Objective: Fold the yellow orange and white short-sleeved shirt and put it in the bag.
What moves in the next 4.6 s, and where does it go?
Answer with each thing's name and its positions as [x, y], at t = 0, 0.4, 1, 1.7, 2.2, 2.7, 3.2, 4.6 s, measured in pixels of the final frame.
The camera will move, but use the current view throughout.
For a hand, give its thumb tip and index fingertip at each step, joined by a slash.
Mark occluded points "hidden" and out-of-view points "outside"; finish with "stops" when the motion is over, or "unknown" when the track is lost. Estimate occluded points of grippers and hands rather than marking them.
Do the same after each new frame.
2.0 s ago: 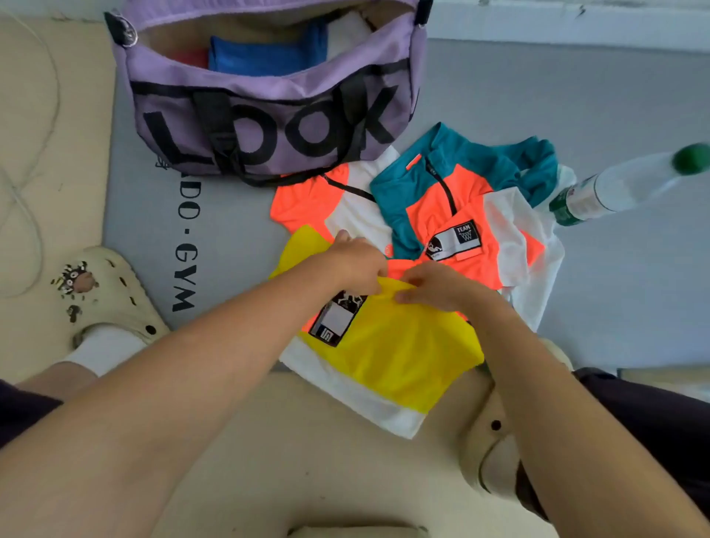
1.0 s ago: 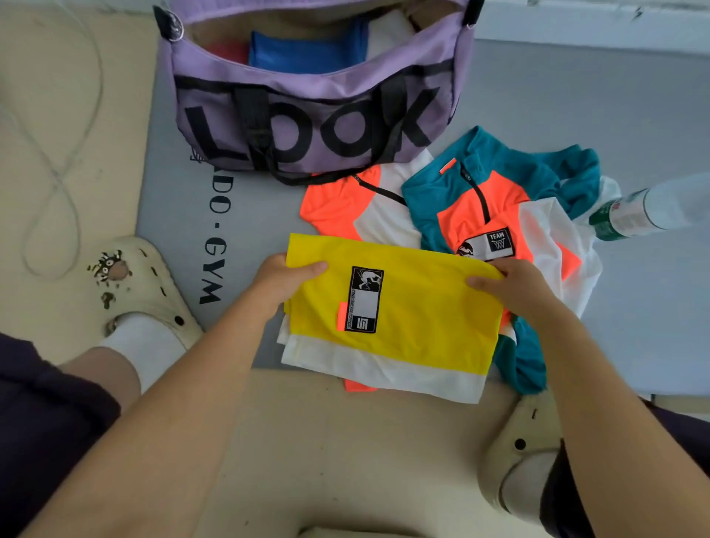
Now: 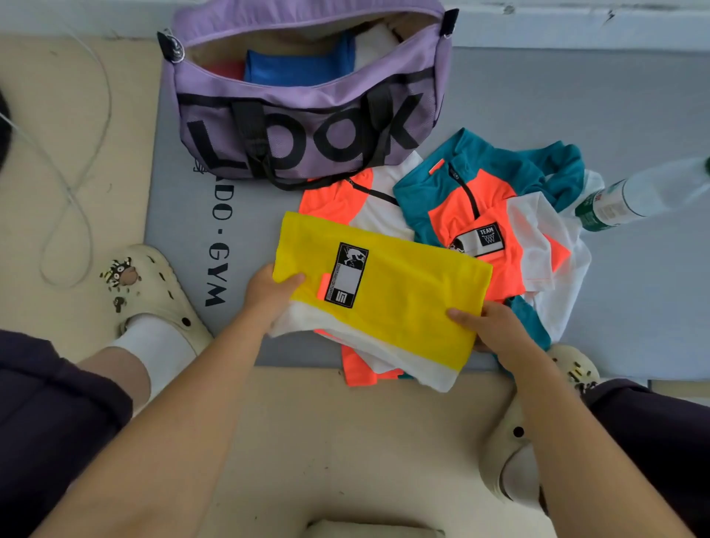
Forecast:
yellow and white short-sleeved shirt: [379, 300] [363, 295] [355, 285] [375, 278] [371, 279] [367, 276] [367, 276] [364, 295]
left hand: [303, 272]/[297, 272] [290, 270]/[281, 282] [298, 219]/[290, 223] [329, 273]/[326, 281] [327, 276]/[312, 279] [320, 257]/[308, 254] [329, 267]/[332, 254] [332, 294]/[323, 294]
right hand: [448, 311]/[454, 311] [411, 257]/[427, 259] [379, 275]/[398, 280] [409, 248]/[422, 260] [376, 237]/[378, 231] [380, 242]/[368, 241] [379, 241]/[368, 240] [407, 342]/[401, 338]

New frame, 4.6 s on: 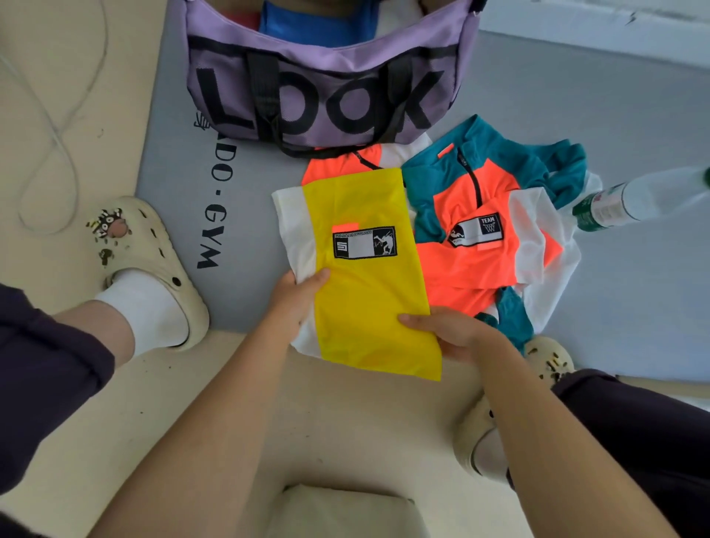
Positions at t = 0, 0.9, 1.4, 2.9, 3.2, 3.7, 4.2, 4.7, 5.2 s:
yellow and white short-sleeved shirt: [361, 272] [346, 283] [349, 271] [359, 251] [357, 192] [343, 19] [338, 27] [339, 6] [339, 6]
orange, white and green short-sleeved shirt: [472, 227] [472, 227] [472, 227] [472, 227] [472, 227] [472, 227] [472, 227] [472, 227] [447, 259]
left hand: [328, 267]/[319, 267] [307, 288]/[306, 289] [296, 247]/[288, 239] [316, 236]/[310, 241] [298, 150]/[299, 154] outside [303, 27]/[266, 2] [316, 46]/[300, 32] [438, 263]/[424, 255]
right hand: [399, 320]/[392, 317] [395, 276]/[396, 286] [407, 258]/[417, 248] [391, 228]/[398, 242] [417, 148]/[409, 157] [386, 1]/[386, 14] [366, 22]/[400, 45] [423, 49]/[432, 23] [455, 281]/[456, 274]

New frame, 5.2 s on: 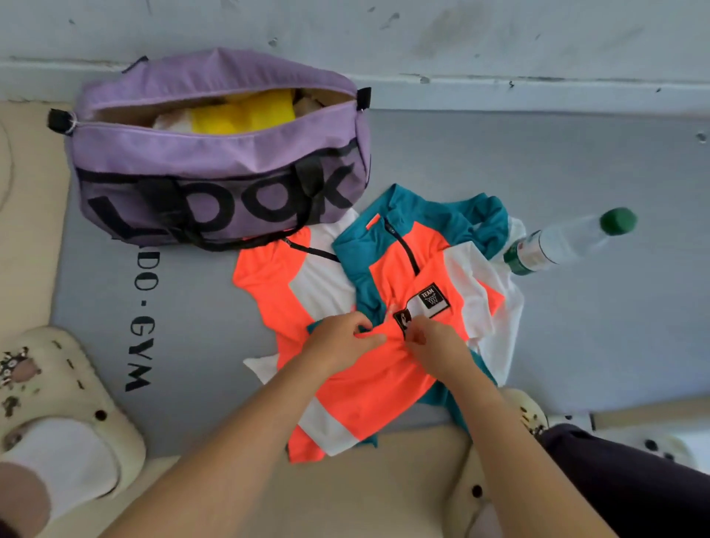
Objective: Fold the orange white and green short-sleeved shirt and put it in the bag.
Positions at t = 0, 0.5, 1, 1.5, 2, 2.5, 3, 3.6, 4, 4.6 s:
orange, white and green short-sleeved shirt: [394, 327] [386, 335] [374, 343] hidden hidden hidden hidden hidden hidden hidden
left hand: [383, 336]/[369, 328] [349, 301]/[325, 303] [363, 268]/[369, 251] unknown
right hand: [406, 348]/[407, 341] [411, 306]/[434, 299] [406, 263]/[422, 253] [477, 152]/[412, 131] unknown

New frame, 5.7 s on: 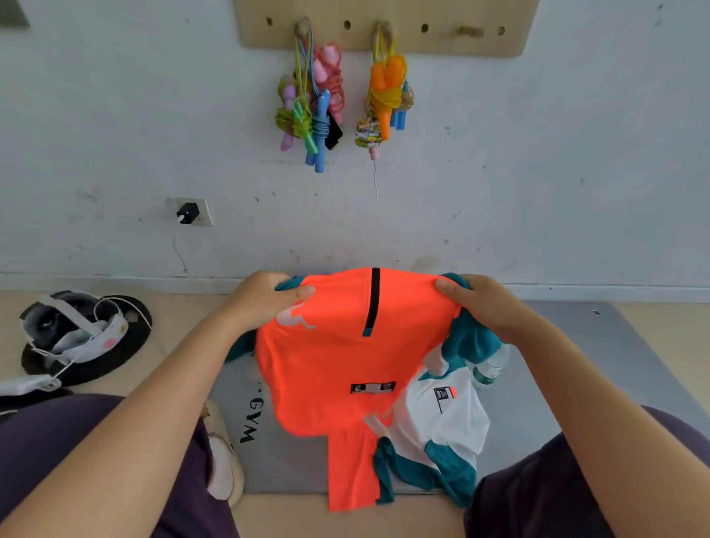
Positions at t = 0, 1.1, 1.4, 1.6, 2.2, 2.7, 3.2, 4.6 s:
orange, white and green short-sleeved shirt: [355, 344] [356, 456] [355, 450] [357, 449] [361, 456] [356, 455] stops
left hand: [316, 290]/[293, 304] [323, 382]/[309, 390] [324, 377]/[316, 364] [375, 416]/[376, 398] [391, 441]/[386, 420] [300, 398]/[291, 392] [266, 386]/[263, 394] [302, 420]/[278, 440]
right hand: [435, 281]/[439, 301] [397, 387]/[408, 386] [411, 388]/[424, 379] [425, 346]/[426, 337] [422, 408]/[433, 420] [352, 412]/[360, 394] [340, 428]/[341, 408] [421, 409]/[433, 414]

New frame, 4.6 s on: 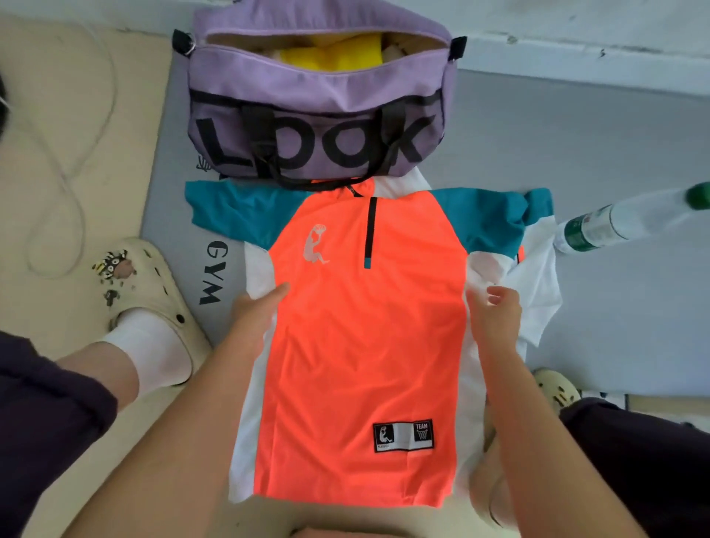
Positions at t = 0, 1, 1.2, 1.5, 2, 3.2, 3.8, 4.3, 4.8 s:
orange, white and green short-sleeved shirt: [361, 338] [361, 293] [361, 293] [366, 293] [367, 309] [374, 312] [425, 136] [379, 302] [370, 328]
left hand: [288, 281]/[258, 296] [229, 189]/[219, 204] [228, 199]/[231, 196] [215, 220]/[217, 219] [277, 231]/[267, 220] [274, 234]/[232, 243] [219, 93]/[204, 141] [331, 338]/[290, 347] [313, 270]/[303, 241]
right hand: [473, 288]/[486, 291] [528, 185]/[528, 213] [509, 200]/[504, 197] [524, 222]/[523, 223] [469, 226]/[477, 220] [480, 241]/[537, 245] [635, 131]/[649, 183] [439, 349]/[467, 358] [418, 270]/[437, 253]

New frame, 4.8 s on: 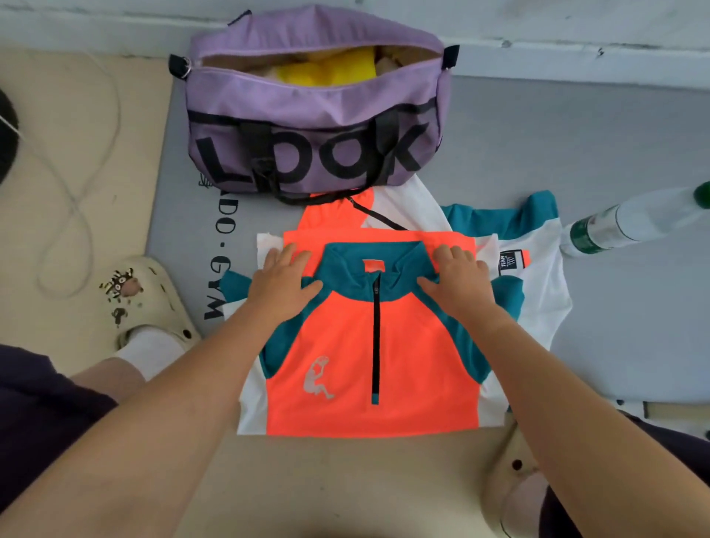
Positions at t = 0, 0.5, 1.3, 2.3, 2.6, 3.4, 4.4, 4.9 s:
orange, white and green short-sleeved shirt: [375, 338] [375, 335] [374, 329] [388, 332] [379, 333] [375, 329] stops
left hand: [316, 282]/[305, 252] [331, 272]/[306, 272] [378, 309]/[374, 283] [450, 316]/[448, 344] [428, 358]/[428, 357] [399, 336]/[401, 329] [374, 333]/[359, 328] [265, 302]/[262, 284]
right hand: [422, 278]/[441, 260] [419, 274]/[437, 274] [431, 265]/[452, 270] [490, 337]/[498, 354] [489, 310]/[486, 315] [490, 283]/[488, 279] [431, 358]/[460, 353] [338, 354]/[350, 305]

